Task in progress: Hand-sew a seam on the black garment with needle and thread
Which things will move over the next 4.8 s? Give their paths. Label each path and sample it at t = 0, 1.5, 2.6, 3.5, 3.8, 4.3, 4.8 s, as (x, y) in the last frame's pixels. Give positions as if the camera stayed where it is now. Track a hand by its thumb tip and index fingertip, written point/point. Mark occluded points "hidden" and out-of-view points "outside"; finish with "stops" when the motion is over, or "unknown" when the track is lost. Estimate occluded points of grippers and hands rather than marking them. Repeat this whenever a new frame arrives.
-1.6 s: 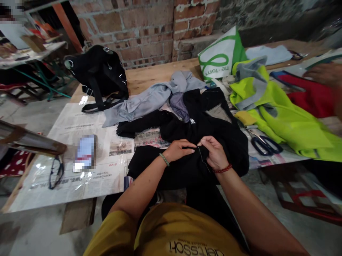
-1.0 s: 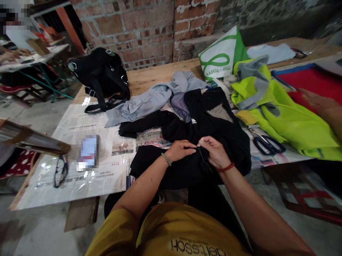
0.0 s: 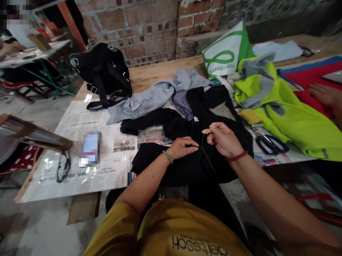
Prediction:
sewing needle with thread: (203, 134) (196, 129) (198, 140) (195, 138) (194, 139) (197, 141) (197, 142)
left hand: (198, 149)/(199, 148) (194, 145)/(195, 144) (196, 147)/(197, 146) (195, 144)/(197, 145) (196, 145)/(198, 145) (195, 146)/(198, 146) (189, 140)/(193, 140)
right hand: (210, 125)/(212, 127) (203, 128)/(196, 129) (201, 137)/(195, 139) (192, 132)/(198, 138) (192, 134)/(197, 140) (194, 134)/(199, 142) (195, 135)/(199, 142)

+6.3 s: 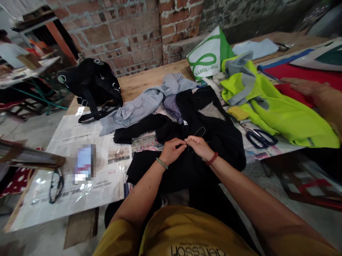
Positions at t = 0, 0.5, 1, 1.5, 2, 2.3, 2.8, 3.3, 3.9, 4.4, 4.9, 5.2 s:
left hand: (186, 145)/(188, 145) (187, 149)/(189, 150) (185, 146)/(188, 146) (188, 149)/(187, 144) (188, 149)/(190, 147) (188, 148)/(189, 148) (186, 147)/(186, 147) (185, 146)/(182, 145) (184, 149)/(182, 147) (181, 147)/(181, 146) stops
right hand: (185, 139)/(191, 145) (186, 138)/(190, 144) (185, 140)/(191, 146) (185, 140)/(191, 146) (186, 139)/(192, 146) (186, 140)/(192, 147) (186, 139)/(191, 146) (189, 138)/(189, 145) (188, 138)/(188, 141) (193, 148)/(192, 146) (183, 146)/(181, 144) (183, 146)/(181, 144)

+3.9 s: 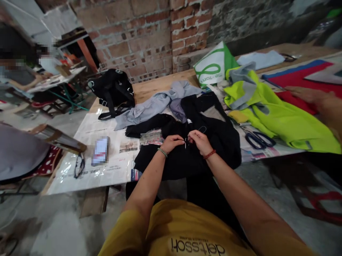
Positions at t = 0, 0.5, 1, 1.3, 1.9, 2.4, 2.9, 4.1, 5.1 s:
sewing needle with thread: (186, 142) (190, 140) (183, 139) (182, 139) (182, 135) (185, 139) (188, 143) stops
left hand: (184, 142)/(184, 142) (182, 141)/(182, 141) (181, 139)/(181, 140) (181, 139)/(182, 139) (180, 136)/(182, 139) (182, 142)/(183, 142) stops
right hand: (189, 133)/(189, 137) (192, 140)/(191, 138) (183, 139)/(182, 138) (183, 140)/(182, 138) (183, 137)/(182, 136) (188, 142)/(186, 140) (189, 147)/(187, 146) (191, 146)/(190, 145) (191, 146)/(191, 144)

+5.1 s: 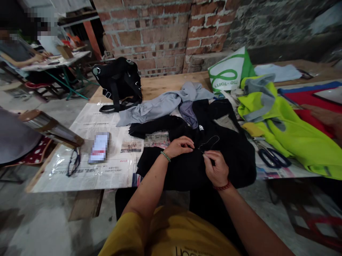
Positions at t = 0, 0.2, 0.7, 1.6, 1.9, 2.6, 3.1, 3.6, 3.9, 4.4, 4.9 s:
left hand: (194, 151)/(194, 149) (193, 151)/(193, 149) (194, 152)/(195, 150) (193, 152)/(193, 149) (194, 151)/(193, 149) (194, 152)/(193, 150) (180, 135)/(181, 135) (178, 152)/(181, 148) (184, 152)/(186, 151) (194, 160)/(194, 154) (196, 155)/(193, 156)

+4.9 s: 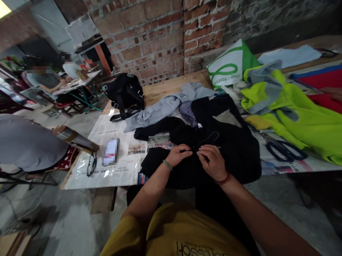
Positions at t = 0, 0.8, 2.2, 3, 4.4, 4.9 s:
sewing needle with thread: (197, 151) (189, 148) (190, 148) (191, 145) (197, 122) (218, 91)
right hand: (199, 154)/(198, 154) (193, 150)/(192, 150) (193, 149)/(191, 149) (193, 143)/(193, 143) (202, 122)/(200, 121) (222, 95)/(217, 92)

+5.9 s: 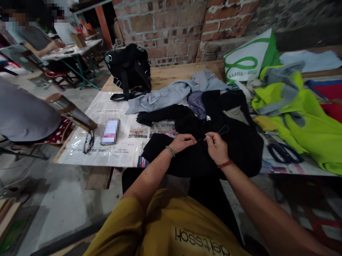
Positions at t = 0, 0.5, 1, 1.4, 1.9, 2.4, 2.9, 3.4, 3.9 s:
black garment: (207, 139) (207, 140) (207, 144) (210, 149) stops
sewing needle with thread: (205, 138) (209, 136) (220, 135) (216, 144) (217, 144) (224, 141) (209, 146) (212, 150) (213, 149)
left hand: (197, 141)/(195, 143) (200, 147)/(197, 144) (184, 149)/(181, 144) (178, 156)/(177, 155) (193, 155)/(192, 153) (188, 153)/(192, 152) (189, 154)/(193, 154) (186, 155)/(191, 158) (194, 159)/(195, 156)
right hand: (206, 136)/(204, 135) (212, 136)/(209, 134) (222, 138)/(218, 134) (217, 147)/(214, 142) (218, 147)/(214, 143) (226, 144)/(222, 140) (211, 150)/(207, 145) (213, 153)/(210, 148) (215, 152)/(212, 147)

